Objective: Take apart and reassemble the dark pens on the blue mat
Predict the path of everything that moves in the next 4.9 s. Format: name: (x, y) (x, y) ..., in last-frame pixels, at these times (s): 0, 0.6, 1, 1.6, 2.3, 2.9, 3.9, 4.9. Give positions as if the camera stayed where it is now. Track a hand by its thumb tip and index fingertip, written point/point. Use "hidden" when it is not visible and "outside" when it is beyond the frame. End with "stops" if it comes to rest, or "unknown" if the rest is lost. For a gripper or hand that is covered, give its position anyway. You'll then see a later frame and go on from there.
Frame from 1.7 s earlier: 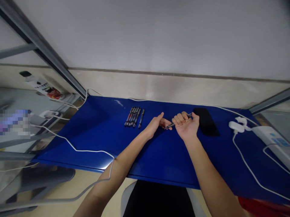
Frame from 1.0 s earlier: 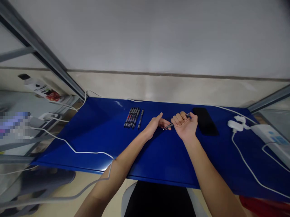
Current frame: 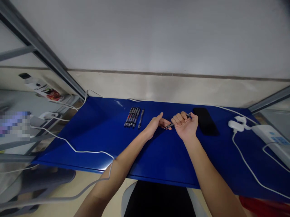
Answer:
dark pen: (178, 121) (178, 121) (179, 121) (179, 120) (152, 112) hidden hidden hidden
bunch of dark pens: (134, 118) (134, 118) (134, 118) (134, 118) (134, 118) (134, 118) (142, 116) (163, 118)
left hand: (163, 112)/(172, 125) (164, 113)/(172, 125) (163, 112)/(172, 125) (172, 123)/(173, 125) (150, 104)/(151, 104) (141, 107)/(140, 109) (148, 114)/(137, 107) (161, 119)/(164, 108)
right hand: (191, 111)/(188, 120) (192, 111)/(188, 121) (192, 111)/(188, 120) (194, 110)/(188, 119) (155, 125)/(159, 130) (157, 123)/(161, 130) (160, 121)/(163, 128) (181, 110)/(174, 111)

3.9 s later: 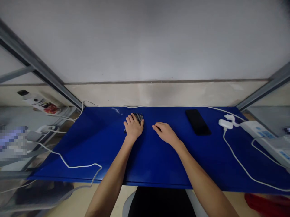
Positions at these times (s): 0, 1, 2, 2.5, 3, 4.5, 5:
bunch of dark pens: (135, 122) (154, 123) (158, 123) (158, 123) (158, 123) (161, 124) (156, 123)
left hand: (143, 120)/(132, 114) (154, 124)/(156, 112) (138, 113)/(149, 109) (137, 112)/(149, 109) (136, 112)/(149, 109) (161, 133)/(160, 131) (155, 122)/(156, 120)
right hand: (154, 126)/(157, 132) (172, 113)/(167, 114) (176, 111)/(167, 109) (176, 111)/(167, 110) (176, 110)/(166, 111) (175, 112)/(170, 114) (159, 122)/(155, 120)

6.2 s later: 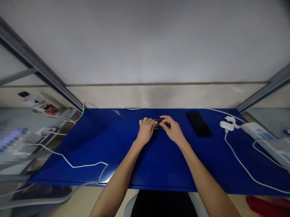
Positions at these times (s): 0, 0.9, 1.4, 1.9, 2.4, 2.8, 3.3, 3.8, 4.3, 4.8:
left hand: (156, 122)/(156, 125) (156, 122)/(157, 124) (156, 122)/(155, 124) (150, 119)/(149, 124) (153, 119)/(151, 124) (157, 122)/(152, 126) (151, 118)/(150, 124) stops
right hand: (161, 124)/(160, 118) (162, 124)/(162, 113) (163, 122)/(164, 113) (178, 120)/(178, 120) (175, 117)/(176, 120) (164, 120)/(164, 127) (166, 120)/(165, 122) (165, 120)/(165, 124) stops

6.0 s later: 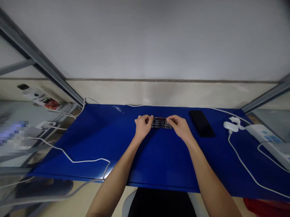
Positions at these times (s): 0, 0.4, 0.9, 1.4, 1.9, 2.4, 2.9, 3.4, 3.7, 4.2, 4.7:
left hand: (152, 116)/(151, 123) (159, 121)/(158, 123) (156, 119)/(154, 122) (155, 118)/(154, 122) (156, 119)/(154, 122) (157, 119)/(156, 122) (163, 124)/(164, 121) (161, 122)/(161, 123) (162, 123)/(162, 124) (161, 123)/(162, 122) (161, 123)/(162, 121)
right hand: (167, 119)/(167, 121) (163, 121)/(162, 124) (181, 121)/(184, 123) (175, 117)/(176, 116) (173, 115)/(171, 115) (169, 117)/(168, 117) (166, 119)/(166, 127) (164, 120)/(164, 125) (164, 120)/(165, 128) (164, 121)/(164, 126) (163, 121)/(162, 125)

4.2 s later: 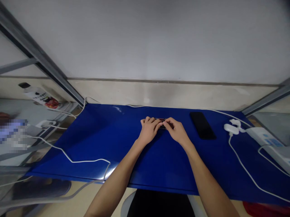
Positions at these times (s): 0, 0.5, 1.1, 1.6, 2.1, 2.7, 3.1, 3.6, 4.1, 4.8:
dark pen with gray barrel: hidden hidden (156, 116) (159, 118) (170, 122) (175, 124) (174, 125) (176, 124) (180, 127) (180, 128)
left hand: (162, 124)/(163, 124) (162, 124)/(163, 123) (156, 119)/(158, 117) (155, 115)/(154, 117) (163, 122)/(161, 132) (170, 128)/(168, 137) (161, 120)/(171, 132) (170, 127)/(168, 137) (171, 131)/(170, 139) (162, 121)/(172, 133)
right hand: (165, 122)/(165, 127) (164, 122)/(163, 126) (168, 119)/(164, 125) (171, 117)/(168, 121) (184, 113)/(174, 118) (188, 114)/(183, 125) (188, 114)/(185, 124) (189, 113)/(184, 123) (191, 119)/(188, 127) (192, 120)/(189, 127)

